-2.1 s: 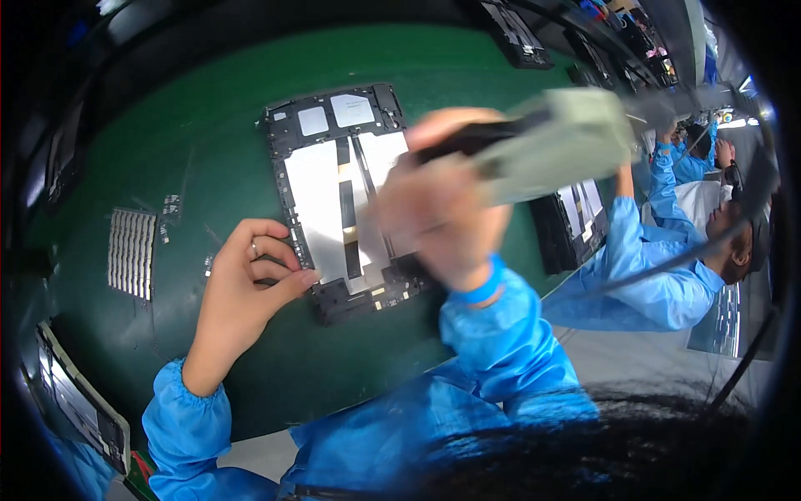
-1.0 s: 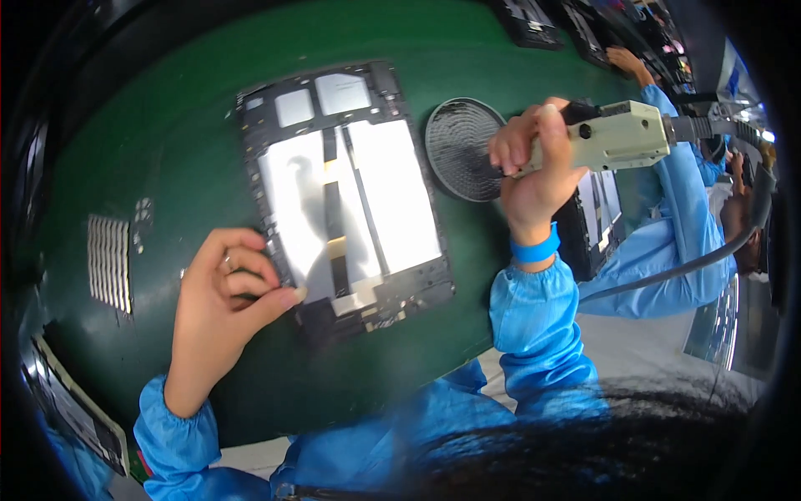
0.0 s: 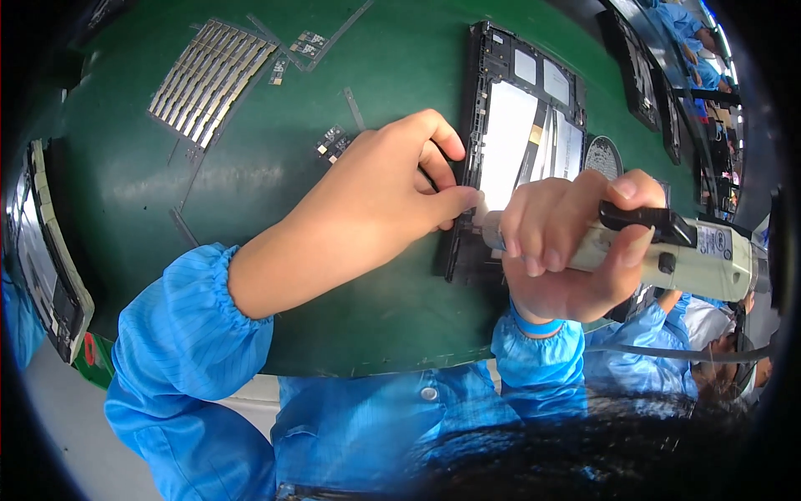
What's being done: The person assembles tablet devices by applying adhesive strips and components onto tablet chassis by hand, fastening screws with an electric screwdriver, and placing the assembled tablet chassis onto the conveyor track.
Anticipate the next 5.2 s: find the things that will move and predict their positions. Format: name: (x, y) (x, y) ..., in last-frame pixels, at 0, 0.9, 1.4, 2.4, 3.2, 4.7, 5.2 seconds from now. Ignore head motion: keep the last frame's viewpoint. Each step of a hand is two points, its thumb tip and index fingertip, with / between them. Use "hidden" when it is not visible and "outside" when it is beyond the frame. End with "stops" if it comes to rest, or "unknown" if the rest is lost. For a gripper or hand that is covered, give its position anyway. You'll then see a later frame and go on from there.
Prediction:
cream electric screwdriver: (645, 248) (627, 247) (719, 259) (685, 236) (687, 246) (687, 214) (695, 248)
black tablet chassis with silver panels: (523, 150) (523, 150) (538, 86) outside stops
black tablet chassis with silver panels: (633, 73) (633, 73) (633, 73) (633, 59) (511, 164) stops
small black flex circuit strip: (337, 149) (337, 149) (337, 149) hidden (347, 145) (304, 167) (442, 220)
left hand: (465, 200)/(452, 166) (467, 194)/(445, 159) (484, 181)/(506, 149) (612, 45)/(620, 25) (353, 160)/(341, 107) (299, 163)/(300, 130) (426, 230)/(425, 209)
right hand: (649, 242)/(622, 172) (585, 240)/(557, 186) (728, 262)/(725, 201) (681, 217)/(674, 188) (689, 223)/(680, 195) (684, 197)/(667, 174) (723, 265)/(718, 209)

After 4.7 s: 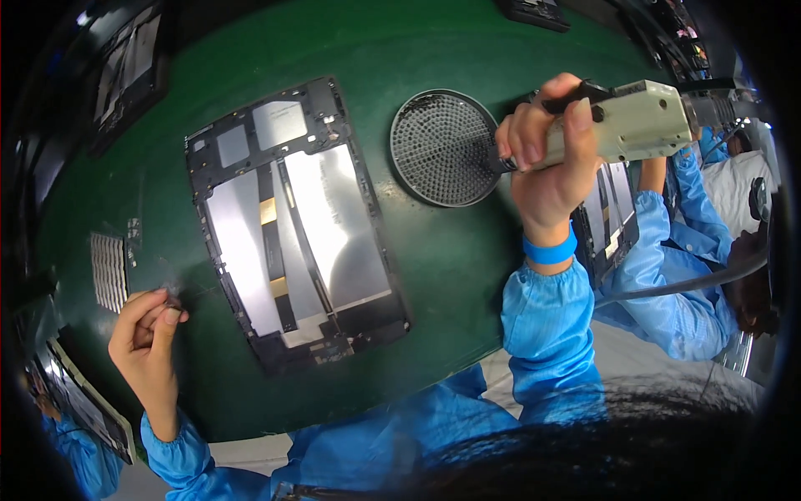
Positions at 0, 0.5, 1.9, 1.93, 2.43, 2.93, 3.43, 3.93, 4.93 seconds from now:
cream electric screwdriver: (607, 128) (621, 195) (187, 376) (186, 386) (620, 280) (628, 138) (629, 144) (617, 133) (480, 321)
small black flex circuit strip: (175, 306) (248, 318) (239, 319) (238, 324) (242, 310) (250, 303) (249, 303) (238, 305) (211, 316)
left hand: (169, 308)/(159, 288) (253, 320)/(252, 301) (267, 319)/(248, 285) (266, 320)/(247, 286) (261, 318)/(237, 285) (258, 323)/(230, 283) (257, 325)/(229, 288) (248, 326)/(220, 291) (167, 286)/(151, 273)
right hand: (583, 105)/(545, 85) (699, 200)/(636, 96) (152, 371)/(176, 278) (151, 378)/(176, 287) (586, 253)/(476, 141) (603, 107)/(578, 81) (605, 116)/(577, 81) (581, 104)/(545, 84) (606, 353)/(393, 157)

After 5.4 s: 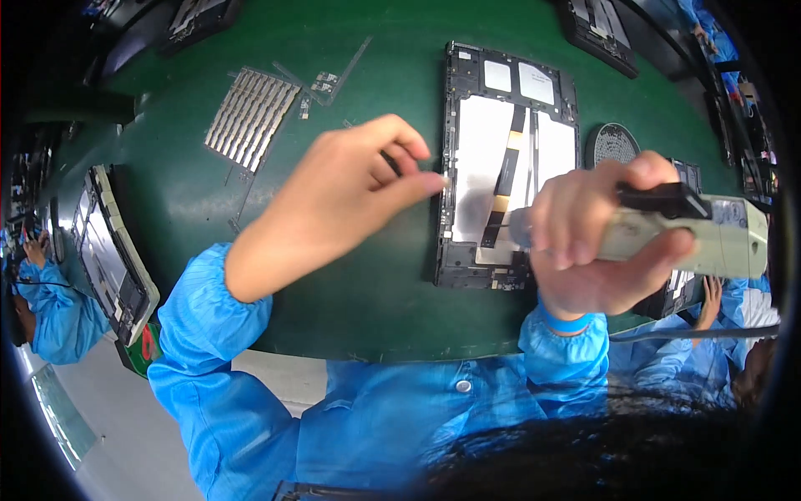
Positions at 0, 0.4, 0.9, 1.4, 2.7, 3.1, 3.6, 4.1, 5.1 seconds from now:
cream electric screwdriver: (657, 234) (576, 232) (553, 233) (569, 229) (728, 220) (717, 208) (713, 198) (709, 186) (700, 227)
black tablet chassis with silver panels: (598, 31) (598, 31) (598, 31) (598, 31) (598, 31) outside (591, 59) (536, 142) (505, 141)
left hand: (421, 189)/(411, 162) (439, 211)/(432, 179) (437, 213)/(430, 180) (435, 209)/(434, 178) outside outside (456, 55)/(448, 46) (447, 230)/(418, 168) (330, 160)/(321, 143)
right hand: (703, 262)/(650, 159) (609, 255)/(531, 131) (610, 256)/(520, 132) (487, 248)/(467, 185) (719, 190)/(716, 169) (703, 172)/(703, 162) (695, 160)/(694, 153) (688, 151)/(686, 148) (700, 212)/(684, 164)

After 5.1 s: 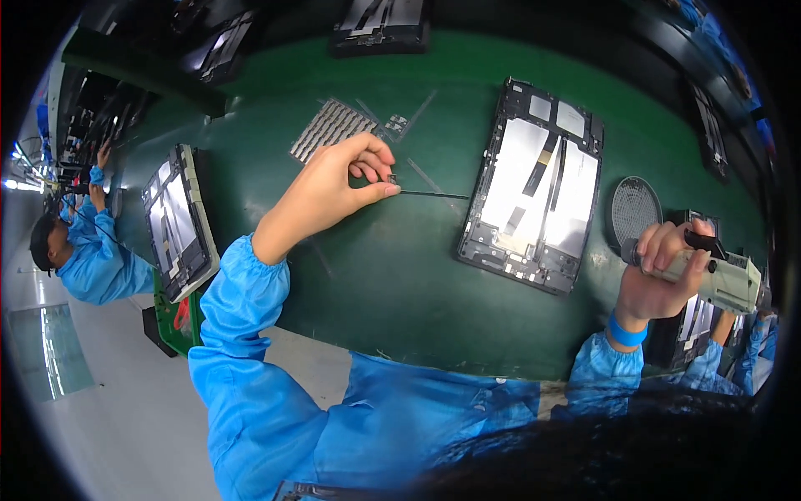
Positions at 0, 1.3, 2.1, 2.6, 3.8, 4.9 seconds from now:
cream electric screwdriver: (705, 273) (682, 251) (569, 201) (596, 193) (727, 241) (709, 251)
small black flex circuit strip: (394, 182) (481, 206) (492, 231) hidden (469, 233) (482, 219)
left hand: (394, 188)/(389, 173) (477, 210)/(477, 187) (483, 245)/(477, 213) (488, 243)/(483, 212) (466, 251)/(460, 203) (482, 228)/(473, 202)
right hand: (705, 257)/(693, 213) (692, 238)/(671, 183) (570, 190)/(548, 148) (491, 184)/(496, 171) (713, 208)/(712, 202) (723, 233)/(710, 192)

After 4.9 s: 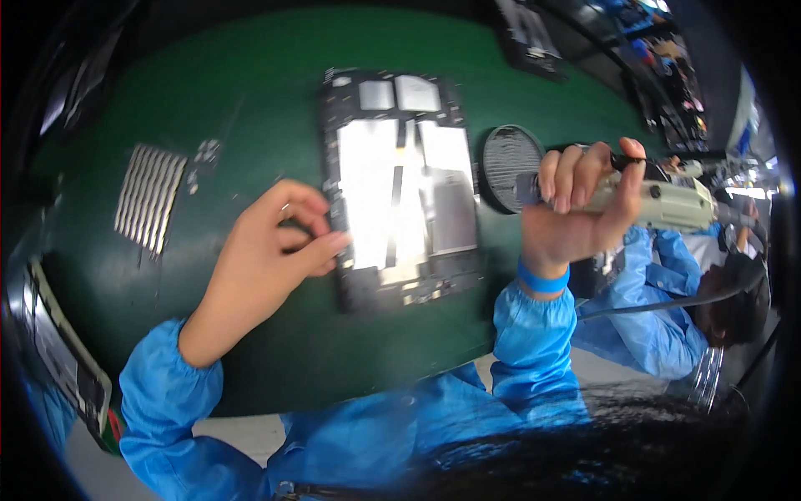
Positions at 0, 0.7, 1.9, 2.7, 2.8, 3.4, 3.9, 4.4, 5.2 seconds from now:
cream electric screwdriver: (632, 200) (253, 294) (478, 257) (685, 219) (675, 205) (650, 179) (645, 185) (641, 194) (641, 194)
black tablet chassis with silver panels: (403, 188) (403, 188) (403, 188) (324, 21) outside (275, 9) stops
black tablet chassis with silver panels: (532, 38) (532, 38) (532, 38) (532, 38) (532, 38) (491, 2) (455, 234) (399, 248) (399, 248)
sheet of small flex circuit strips: (149, 197) (149, 197) (149, 197) (149, 197) (149, 197) (149, 197) (149, 197) (150, 207) (208, 340)
left hand: (341, 241)/(322, 212) (349, 238)/(330, 213) (328, 255)/(320, 214) (274, 45)/(287, 40) (272, 6)/(276, 11) (467, 37)/(461, 10) (385, 336)/(387, 286) (144, 208)/(106, 194) (141, 380)/(118, 327)
right hand: (647, 179)/(625, 137) (474, 235)/(416, 175) (336, 267)/(346, 228) (644, 177)/(638, 164) (628, 166)/(626, 158) (604, 148)/(603, 144) (605, 159)/(620, 152) (565, 298)/(601, 282) (240, 290)/(224, 243)

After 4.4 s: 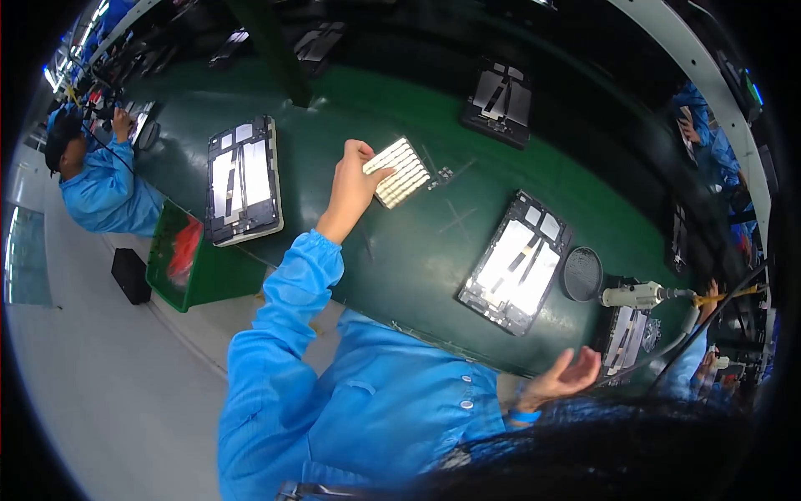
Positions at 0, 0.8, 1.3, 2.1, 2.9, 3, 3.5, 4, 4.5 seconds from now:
sheet of small flex circuit strips: (397, 172) (428, 238) (413, 239) (405, 231) (406, 238) (406, 238) (400, 237) (410, 244) (409, 240)
left hand: (397, 170)/(376, 143) (387, 229)/(384, 204) (393, 237)/(391, 223) (442, 272)/(437, 236) (428, 265)/(426, 237) (427, 266)/(425, 237) (432, 263)/(424, 236) (429, 265)/(415, 228) (434, 259)/(420, 222)
right hand: (574, 351)/(599, 355) (466, 230)/(466, 214) (458, 243)/(458, 230) (437, 224)/(445, 220) (427, 221)/(435, 217) (426, 223)/(432, 215) (429, 226)/(435, 220) (421, 223)/(428, 217) (422, 217)/(431, 210)

